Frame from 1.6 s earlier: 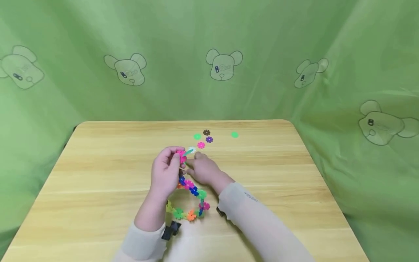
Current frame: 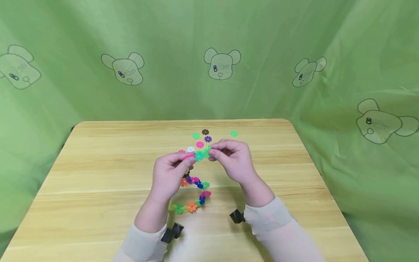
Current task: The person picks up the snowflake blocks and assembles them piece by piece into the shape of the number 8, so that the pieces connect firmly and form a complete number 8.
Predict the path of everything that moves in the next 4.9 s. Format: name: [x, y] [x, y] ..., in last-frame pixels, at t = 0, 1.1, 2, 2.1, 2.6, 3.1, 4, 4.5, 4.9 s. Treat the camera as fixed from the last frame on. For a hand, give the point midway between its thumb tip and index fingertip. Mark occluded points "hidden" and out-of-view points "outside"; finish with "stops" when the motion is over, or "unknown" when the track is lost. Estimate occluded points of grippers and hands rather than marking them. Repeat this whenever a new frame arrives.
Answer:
multicolored snowflake block assembly: [191, 189] [192, 188] [192, 187] [192, 189] [189, 194] [192, 197] [192, 201] [192, 204] [189, 200]
green snowflake block: [208, 151] [211, 154] [206, 154] [202, 153] [186, 149] [188, 150] [192, 154] [192, 157] [182, 153]
white snowflake block: [191, 149] [191, 149] hidden hidden hidden hidden [202, 153] [200, 157] [191, 151]
left hand: [205, 157] [206, 159] [210, 155] [211, 154] [193, 150] [196, 151] [199, 153] [200, 156] [191, 151]
right hand: [221, 151] [222, 154] [219, 153] [217, 151] [205, 153] [204, 154] [214, 152] [211, 156] [195, 159]

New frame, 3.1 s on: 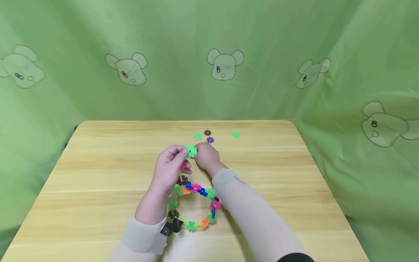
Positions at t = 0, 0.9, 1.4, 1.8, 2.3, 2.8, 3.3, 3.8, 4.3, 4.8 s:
green snowflake block: [191, 151] [194, 155] [195, 158] [184, 154] [181, 153] [179, 151] [177, 154] [179, 153] [184, 156] [186, 158]
white snowflake block: hidden [205, 154] [203, 158] [193, 152] [191, 152] [190, 149] [188, 153] [191, 152] [195, 155] [198, 158]
pink snowflake block: hidden hidden hidden hidden hidden hidden hidden [210, 144] [206, 151] [206, 156]
left hand: [198, 152] [202, 155] [202, 157] [194, 152] [200, 153] [197, 152] [196, 154] [198, 153] [202, 156] [205, 158]
right hand: [206, 155] [217, 153] [213, 157] [197, 159] [196, 157] [205, 158] [201, 164] [217, 145] [218, 151] [216, 154]

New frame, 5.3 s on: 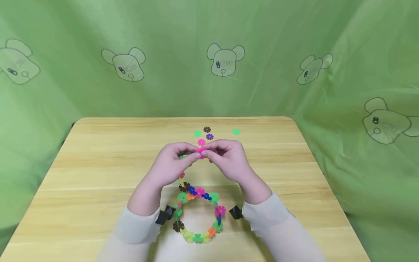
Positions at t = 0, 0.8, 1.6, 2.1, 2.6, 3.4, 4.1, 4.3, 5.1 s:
multicolored snowflake block assembly: [199, 207] [198, 197] [200, 199] [200, 200] [203, 202] [205, 203] stops
white snowflake block: [192, 155] [182, 152] [184, 152] [184, 154] [187, 156] [180, 160] [182, 160] stops
pink snowflake block: [202, 152] [186, 146] [188, 148] [189, 149] [191, 151] [185, 154] [187, 154] stops
pink snowflake block: [201, 142] [203, 144] [198, 148] [198, 149] [198, 152] [196, 155] [198, 155] stops
green snowflake block: [236, 132] [236, 132] [236, 132] [236, 132] [236, 132] [235, 132] [211, 150] [208, 154] [205, 156]
left hand: [209, 153] [194, 147] [195, 147] [196, 149] [197, 151] [204, 156] stops
right hand: [214, 148] [213, 146] [211, 147] [210, 149] [212, 149] [247, 131] [224, 146] [222, 151] [218, 154]

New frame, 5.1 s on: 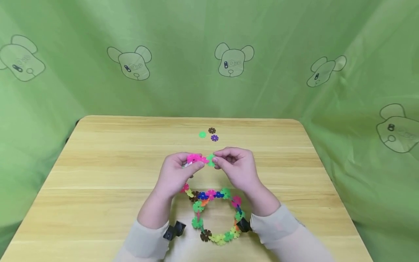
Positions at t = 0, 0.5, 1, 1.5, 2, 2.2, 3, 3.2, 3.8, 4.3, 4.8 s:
multicolored snowflake block assembly: [212, 207] [212, 210] [213, 210] [215, 212] [218, 213] [217, 211] [217, 204] [218, 202] [216, 201] [214, 198] [208, 199]
pink snowflake block: [194, 159] [187, 161] [180, 165] [180, 166] hidden hidden hidden hidden hidden hidden [177, 169]
green snowflake block: [211, 160] [205, 161] [198, 162] [199, 166] [199, 164] [198, 164] [198, 161] [199, 160] [199, 161] [191, 161] [185, 163]
purple snowflake block: [215, 138] [215, 138] [215, 139] [214, 151] [211, 166] [208, 167] [210, 163] [210, 162] [206, 162] [200, 162] [195, 165]
left hand: [213, 160] [212, 159] [205, 161] [206, 165] [206, 162] [206, 161] [205, 158] [205, 158] [207, 159] [201, 158] [204, 165]
right hand: [224, 157] [227, 144] [225, 137] [227, 149] [223, 167] [222, 169] [224, 160] [223, 160] [220, 163] [225, 148] [215, 140]

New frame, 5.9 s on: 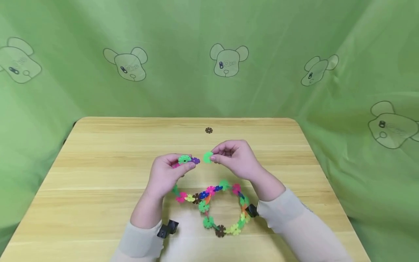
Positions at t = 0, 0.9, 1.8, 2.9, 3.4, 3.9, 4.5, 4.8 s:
multicolored snowflake block assembly: [209, 199] [208, 191] [210, 196] [206, 195] [210, 194] [211, 194] [211, 187] [208, 183]
teal snowflake block: [177, 194] [179, 192] [180, 203] [180, 209] [192, 210] stops
green snowflake block: [175, 189] [176, 188] [173, 198] [173, 206] [184, 208] [186, 210] stops
white snowflake block: hidden hidden hidden [169, 198] [180, 200] [182, 203] stops
pink snowflake block: [175, 166] [175, 167] hidden hidden [177, 195] [178, 197] [178, 197] [176, 199]
green snowflake block: [208, 157] [203, 160] [197, 163] [188, 168] [194, 167] [195, 168] [192, 166] [187, 167]
brown snowflake block: [209, 130] [209, 130] [209, 130] [211, 150] [201, 168] [201, 169] [199, 166] [194, 167]
left hand: [204, 161] [204, 161] [205, 163] [197, 167] [202, 165] stops
right hand: [222, 156] [216, 158] [224, 139] [224, 150] [213, 167] [212, 169] [227, 187] [222, 181]

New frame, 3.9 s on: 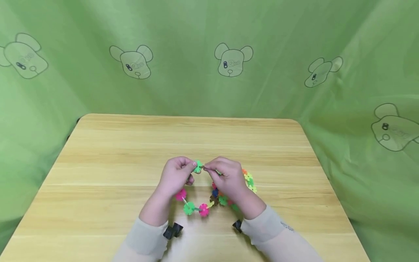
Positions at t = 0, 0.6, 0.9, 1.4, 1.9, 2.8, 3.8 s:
multicolored snowflake block assembly: [213, 193] [213, 186] [211, 182] [211, 178] [209, 177] [212, 170] [211, 175]
teal snowflake block: [197, 210] [198, 207] [198, 208] [197, 206] [196, 205] [189, 192] [200, 149]
green snowflake block: [189, 208] [191, 207] [190, 208] [188, 207] [188, 205] [182, 189] [204, 146]
white snowflake block: [185, 201] [186, 201] [183, 202] [183, 203] [182, 201] hidden [209, 145]
pink snowflake block: [181, 195] [181, 195] [179, 197] [180, 198] [178, 197] hidden [215, 146]
green snowflake block: hidden hidden hidden hidden hidden [185, 157] [224, 153]
green snowflake block: [198, 167] [195, 164] [190, 165] [193, 170] [193, 172] [201, 157] [222, 164]
left hand: [207, 165] [205, 164] [204, 165] [210, 174] [210, 177] [205, 156] [209, 152]
right hand: [215, 167] [229, 186] [225, 180] [223, 177] [222, 178] [225, 171] [217, 174]

